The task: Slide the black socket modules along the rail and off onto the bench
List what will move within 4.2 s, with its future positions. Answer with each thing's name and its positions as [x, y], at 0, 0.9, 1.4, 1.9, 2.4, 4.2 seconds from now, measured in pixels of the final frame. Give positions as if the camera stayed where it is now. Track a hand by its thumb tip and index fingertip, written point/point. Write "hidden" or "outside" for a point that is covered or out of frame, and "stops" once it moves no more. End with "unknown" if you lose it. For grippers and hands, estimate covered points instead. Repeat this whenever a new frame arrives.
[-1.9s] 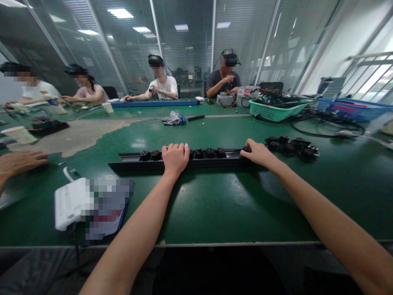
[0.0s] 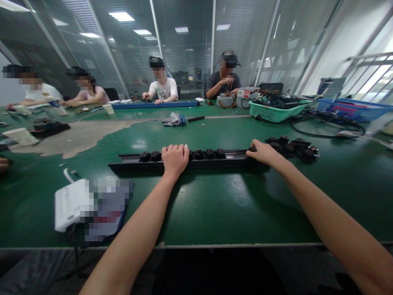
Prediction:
black socket module: [252, 150] [256, 149] [258, 149] [262, 148] [264, 149] [284, 152]
right hand: [246, 152]/[251, 150] [250, 152]/[254, 150] [252, 152]/[256, 150] [256, 152]/[260, 149] [257, 152]/[259, 150] [277, 153]/[281, 153]

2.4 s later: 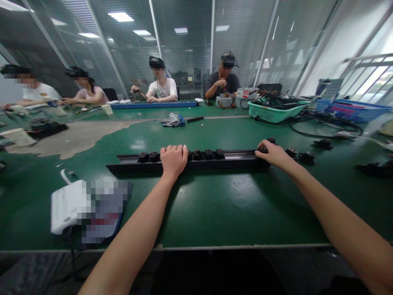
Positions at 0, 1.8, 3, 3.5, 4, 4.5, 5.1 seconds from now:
black socket module: [263, 150] [283, 153] [286, 155] stops
black socket module: [219, 154] [219, 154] [219, 153] [222, 152] [224, 152] [227, 152] [232, 152]
right hand: [256, 153]/[259, 150] [277, 154]/[280, 154] [215, 155]/[218, 153] [218, 155]/[220, 152] [219, 155]/[222, 153] [221, 154]/[225, 153] [227, 153]/[230, 152]

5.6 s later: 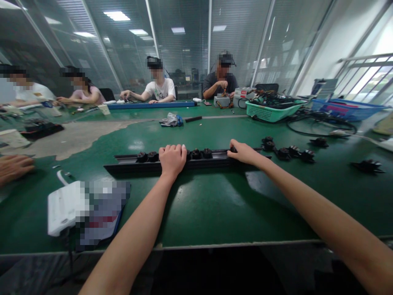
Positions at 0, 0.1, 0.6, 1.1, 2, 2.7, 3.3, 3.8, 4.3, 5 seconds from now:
black socket module: [233, 150] [234, 149] [234, 150] [239, 150] [245, 150] [256, 148] [266, 146] [282, 149] stops
right hand: [228, 152]/[230, 150] [227, 153]/[230, 150] [228, 152]/[232, 150] [233, 152]/[237, 150] [238, 151]/[241, 150] [249, 152]/[252, 149] [260, 150]/[263, 148] [275, 152]/[279, 152] [259, 136]/[260, 135] [202, 155]/[206, 152]

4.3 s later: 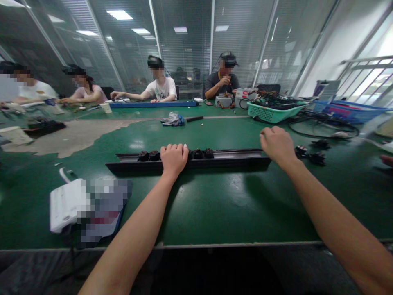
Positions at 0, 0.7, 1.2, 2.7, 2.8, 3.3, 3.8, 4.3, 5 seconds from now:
right hand: [260, 137]/[261, 136] [204, 155]/[207, 152] [205, 154]/[209, 152] [210, 154]/[213, 152] stops

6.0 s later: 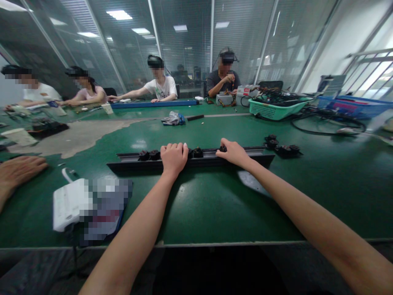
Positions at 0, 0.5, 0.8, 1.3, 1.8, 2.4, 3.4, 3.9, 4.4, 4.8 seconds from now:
black socket module: [222, 149] [225, 149] [228, 148] [229, 148] [230, 148] [235, 148] [241, 148] [241, 147] [244, 147] [245, 147]
right hand: [217, 151]/[221, 149] [220, 152]/[223, 149] [222, 152]/[226, 149] [222, 151]/[226, 149] [225, 151]/[227, 149] [229, 151]/[233, 149] [234, 151]/[238, 148] [235, 151]/[238, 148] [236, 152]/[240, 148] [239, 151]/[242, 148]

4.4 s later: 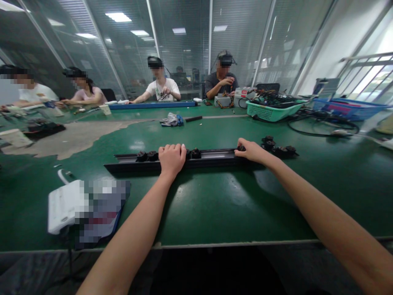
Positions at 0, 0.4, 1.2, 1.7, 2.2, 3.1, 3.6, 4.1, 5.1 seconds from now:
black socket module: [241, 148] [243, 148] [247, 148] [253, 148] [260, 147] [272, 146] [278, 147] [283, 149] [280, 150]
right hand: [234, 153]/[238, 149] [236, 152]/[240, 149] [241, 152]/[244, 149] [247, 152]/[250, 148] [255, 152]/[258, 148] [266, 151]/[271, 148] unknown

